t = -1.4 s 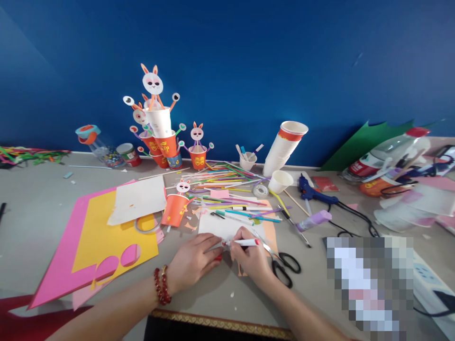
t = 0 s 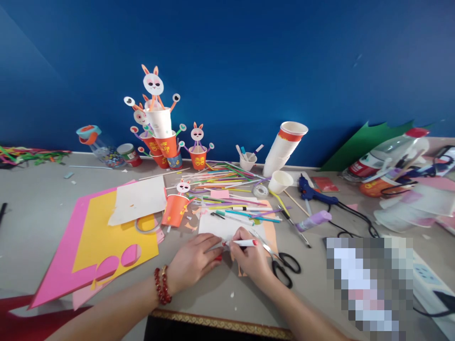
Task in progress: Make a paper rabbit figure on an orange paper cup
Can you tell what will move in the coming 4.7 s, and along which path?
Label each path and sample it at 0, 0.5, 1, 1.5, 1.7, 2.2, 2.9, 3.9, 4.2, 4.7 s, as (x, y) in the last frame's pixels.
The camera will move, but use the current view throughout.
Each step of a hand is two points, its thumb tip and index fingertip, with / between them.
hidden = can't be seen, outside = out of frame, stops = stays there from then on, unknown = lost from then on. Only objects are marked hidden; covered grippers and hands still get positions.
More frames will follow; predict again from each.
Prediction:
white marker with red ends: (243, 243) (242, 244) (245, 243) (254, 240) (272, 240) (285, 237) (279, 260) (287, 278) (270, 226) (255, 184)
red marker cap: (218, 258) (218, 258) (219, 258) (218, 258) (218, 257) (219, 251) (228, 254) (248, 279) (245, 253) (240, 220)
black-handled scissors: (275, 258) (275, 258) (275, 258) (275, 258) (275, 258) (275, 258) (275, 258) (275, 258) (275, 258) (304, 268)
left hand: (220, 263)/(226, 250) (220, 262)/(227, 249) (220, 262)/(226, 249) (220, 262)/(225, 250) (219, 261)/(225, 251) (218, 255)/(225, 246) (233, 259)/(234, 259) (255, 285)/(246, 289) (241, 235)/(236, 242) (244, 192)/(246, 189)
right hand: (234, 242)/(238, 248) (233, 242)/(236, 249) (235, 241)/(239, 249) (241, 237)/(243, 243) (253, 233)/(254, 239) (262, 226)/(262, 235) (255, 252)/(254, 258) (263, 263)/(255, 279) (273, 246)/(261, 246) (287, 257)/(281, 266)

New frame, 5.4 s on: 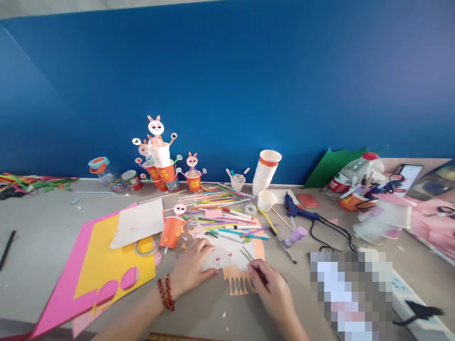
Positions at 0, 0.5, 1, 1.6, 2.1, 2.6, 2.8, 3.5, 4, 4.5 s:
black-handled scissors: (257, 269) (257, 269) (263, 273) (265, 274) (269, 275) (261, 287) (254, 297) stops
small white paper piece with red heart: (217, 260) (216, 258) (217, 258) (224, 257) (230, 256) (230, 253) (229, 249) (232, 266) stops
small white paper piece with red heart: (230, 255) (230, 255) (230, 255) (230, 254) (232, 258) (231, 254) (230, 250) (232, 267) stops
left hand: (219, 269)/(217, 251) (218, 264)/(218, 258) (216, 263)/(220, 257) (228, 260)/(231, 253) (229, 258)/(231, 255) (231, 256)/(231, 244) (232, 252)/(228, 239) (234, 271)/(235, 256) (234, 278)/(238, 262) (233, 275)/(237, 260)
right hand: (251, 268)/(251, 273) (244, 270)/(244, 278) (269, 274)/(268, 275) (277, 285)/(277, 281) (277, 284)/(280, 286) (263, 296)/(264, 301) (255, 306)/(260, 313) (251, 304)/(257, 313) stops

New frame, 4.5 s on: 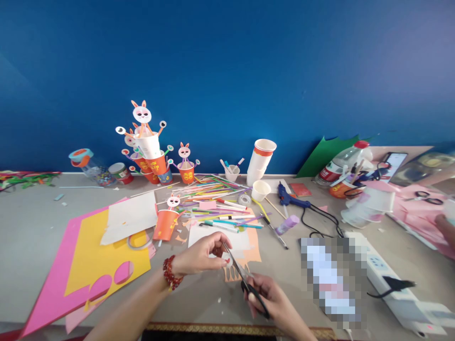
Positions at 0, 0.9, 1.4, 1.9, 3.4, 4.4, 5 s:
small white paper piece with red heart: (227, 260) (227, 258) (227, 257) (227, 253) stops
left hand: (227, 265)/(231, 250) (228, 262)/(229, 248) (228, 259)/(228, 246) (226, 251)/(225, 239) (235, 252)/(234, 256) (231, 254)/(228, 257) (232, 250)/(222, 257)

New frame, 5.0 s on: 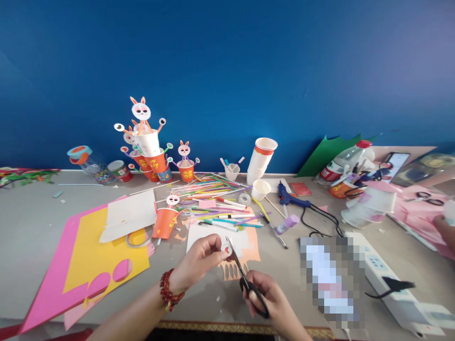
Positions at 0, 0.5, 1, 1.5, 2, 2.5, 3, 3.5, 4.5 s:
black-handled scissors: (245, 278) (246, 279) (246, 279) (247, 281) (249, 281) (250, 282) (249, 284) stops
right hand: (247, 290)/(250, 298) (247, 288)/(252, 297) (248, 291)/(255, 299) (249, 292)/(257, 299) (250, 293)/(259, 300) (250, 294)/(262, 300) (248, 297)/(259, 301) (249, 299)/(259, 301) (250, 300)/(263, 302)

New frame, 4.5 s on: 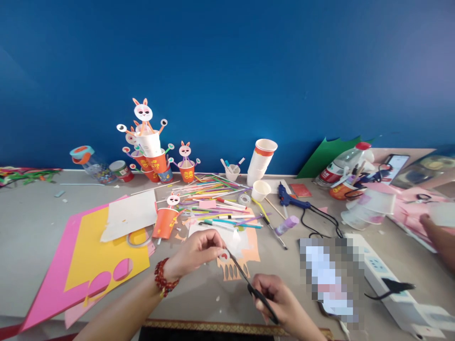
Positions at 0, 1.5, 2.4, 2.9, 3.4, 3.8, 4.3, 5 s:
black-handled scissors: (250, 286) (255, 258) (252, 255) stops
small white paper piece with red heart: (223, 256) (219, 249) (212, 247) stops
small white paper piece with red heart: (224, 256) (220, 249) stops
stack of white paper cups with orange band: (261, 161) (261, 161) (263, 155) (264, 152) (268, 150) (273, 143) (275, 140) (275, 150)
white paper cup: hidden hidden hidden hidden hidden (257, 167) (259, 164) (233, 187)
left hand: (226, 250)/(220, 252) (220, 244)/(216, 248) (236, 189)/(237, 184) (263, 170)/(257, 155) (262, 172)/(256, 156) (265, 171)/(257, 155) (271, 166)/(261, 150) (238, 197)/(228, 175)
right hand: (249, 299)/(263, 302) (262, 264)/(262, 260) unknown

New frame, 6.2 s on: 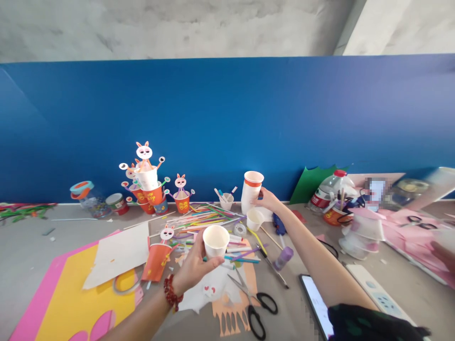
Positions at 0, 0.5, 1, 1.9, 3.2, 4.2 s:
stack of white paper cups with orange band: (251, 191) (251, 192) (251, 192) (253, 186) (267, 167) (230, 250)
white paper cup: (215, 242) (216, 253) (215, 260) (245, 210) (246, 209) (213, 292)
left hand: (223, 257)/(214, 226) (221, 270)/(213, 238) (220, 279)/(213, 245) (245, 221)/(248, 200) (248, 219)/(248, 198) (224, 278)/(225, 246)
right hand: (251, 202)/(252, 190) (253, 202)/(253, 189) (251, 199)/(254, 184) (252, 197)/(257, 189) (259, 178)/(269, 168) (231, 265)/(230, 231)

